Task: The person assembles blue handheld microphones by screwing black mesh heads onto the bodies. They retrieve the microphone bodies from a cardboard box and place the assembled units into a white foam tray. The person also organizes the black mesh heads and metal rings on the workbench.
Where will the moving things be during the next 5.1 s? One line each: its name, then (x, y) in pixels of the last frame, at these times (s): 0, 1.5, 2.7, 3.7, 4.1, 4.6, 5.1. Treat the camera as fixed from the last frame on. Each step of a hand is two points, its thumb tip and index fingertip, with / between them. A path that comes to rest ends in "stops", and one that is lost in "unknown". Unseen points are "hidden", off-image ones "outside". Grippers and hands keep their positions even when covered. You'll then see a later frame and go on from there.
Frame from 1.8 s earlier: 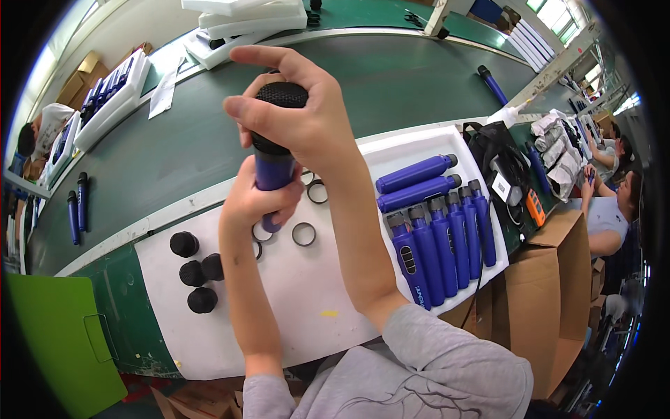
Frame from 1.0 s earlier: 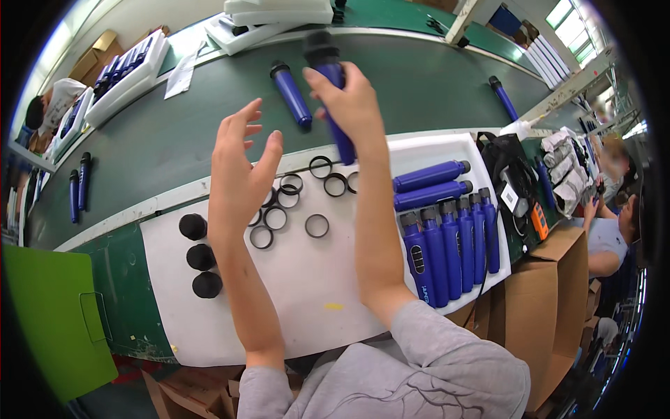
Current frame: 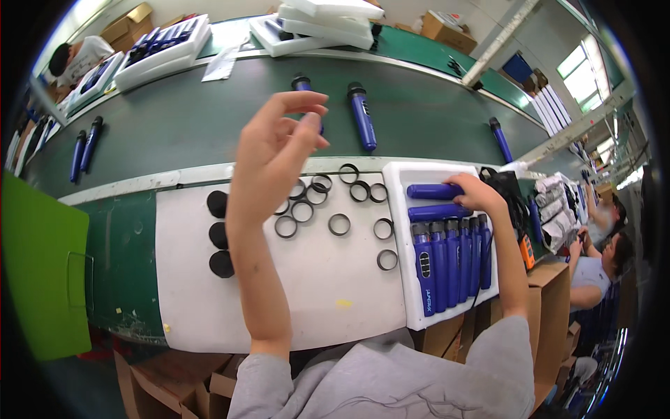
blue microphone body: (437, 191) (300, 145) (217, 170) (312, 135) (318, 130) (318, 130) (308, 135)
black mesh head: (248, 234) (248, 234) hidden (362, 104) (356, 103) (360, 103) (364, 107)
black ring: hidden (386, 95) (332, 104) (343, 126) (338, 124) (340, 124) (344, 130)
left hand: (313, 118)/(322, 101) (362, 151)/(333, 127) (367, 123)/(322, 95) (362, 141)/(331, 116) (361, 136)/(331, 111) (360, 139)/(331, 116) (366, 150)/(350, 135)
right hand: (455, 199)/(447, 183) (394, 103)/(393, 82) (310, 124)/(314, 98) (368, 107)/(365, 72) (358, 106)/(355, 81) (370, 106)/(359, 77) (376, 116)/(360, 71)

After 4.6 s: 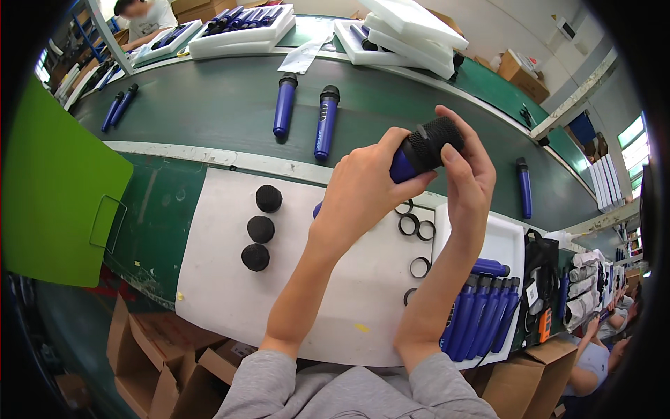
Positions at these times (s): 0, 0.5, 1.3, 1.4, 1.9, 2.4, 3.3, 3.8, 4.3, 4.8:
blue microphone body: (396, 170) (394, 175) (403, 178) (402, 178) (410, 188) (409, 180) (387, 183) (405, 181) (386, 181) (383, 185)
black mesh head: (437, 141) (440, 149) (444, 149) (445, 152) (456, 168) (449, 159) (437, 146) (450, 152) (435, 148) (431, 152)
black ring: (411, 156) (415, 165) (420, 163) (420, 168) (432, 179) (425, 168) (417, 161) (424, 167) (414, 163) (411, 165)
left hand: (427, 178)/(404, 145) (431, 192)/(419, 170) (432, 183)/(412, 145) (437, 191)/(418, 156) (445, 210)/(433, 177) (435, 188)/(416, 149) (427, 180)/(407, 140) (437, 188)/(412, 160) (426, 181)/(401, 154) (422, 182)/(399, 159)
right hand: (446, 149)/(441, 113) (451, 163)/(443, 109) (439, 144)/(446, 108) (450, 152)/(447, 111) (477, 182)/(456, 118) unknown

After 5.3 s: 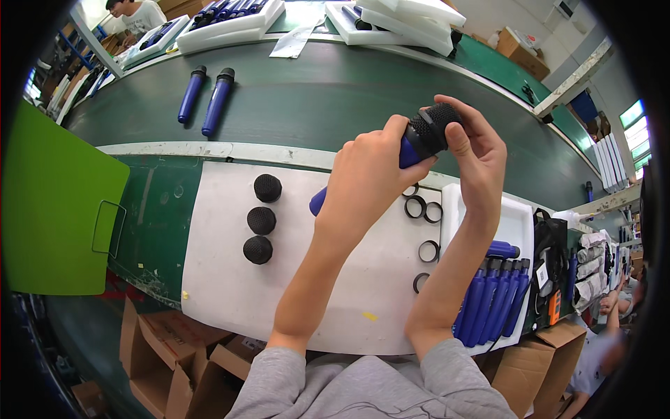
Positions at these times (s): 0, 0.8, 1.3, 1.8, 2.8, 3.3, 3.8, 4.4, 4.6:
blue microphone body: (389, 166) (379, 173) (408, 164) (385, 174) (402, 156) (414, 177) (430, 206) (423, 167) (428, 160)
black mesh head: (438, 127) (440, 137) (450, 139) (438, 143) (438, 133) (463, 139) (500, 171) (473, 142) (472, 133)
black ring: (416, 142) (421, 149) (425, 153) (420, 154) (415, 146) (444, 153) (446, 155) (449, 157) (451, 145)
left hand: (427, 161)/(401, 138) (426, 168)/(401, 147) (442, 174)/(417, 153) (429, 171)/(404, 150) (435, 168)/(408, 154) (440, 187)/(428, 166) (443, 220)/(439, 201) (430, 196)/(427, 176) (429, 183)/(423, 163)
right hand: (446, 122)/(440, 100) (433, 118)/(441, 124) (463, 151)/(448, 107) (433, 122)/(441, 128) (455, 124)/(434, 110) (476, 133)/(448, 108) (491, 147)/(491, 133) (472, 139)/(476, 125) (465, 119)/(469, 112)

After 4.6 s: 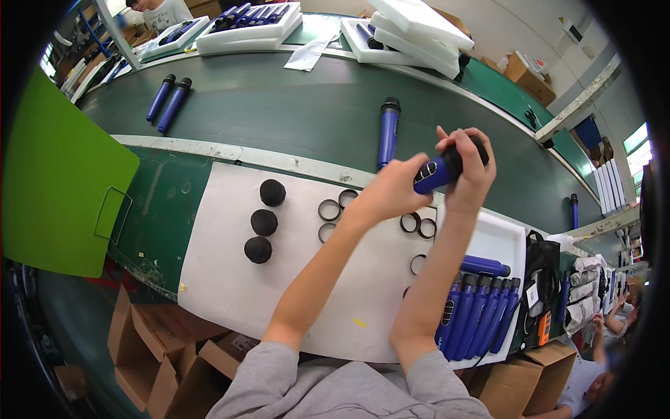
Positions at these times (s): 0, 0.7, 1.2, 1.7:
blue microphone body: (427, 178) (426, 215) (403, 166) (412, 156)
black mesh head: (468, 154) (473, 179) (428, 116) (421, 128)
black ring: (449, 164) (433, 143) (421, 128) (419, 133)
left hand: (426, 199)/(421, 180) (434, 238)/(428, 231) (423, 168)/(407, 148) (412, 198)/(406, 167)
right hand: (462, 141)/(467, 135) (476, 174)/(475, 159) (415, 134)/(410, 141) (404, 153)/(430, 145)

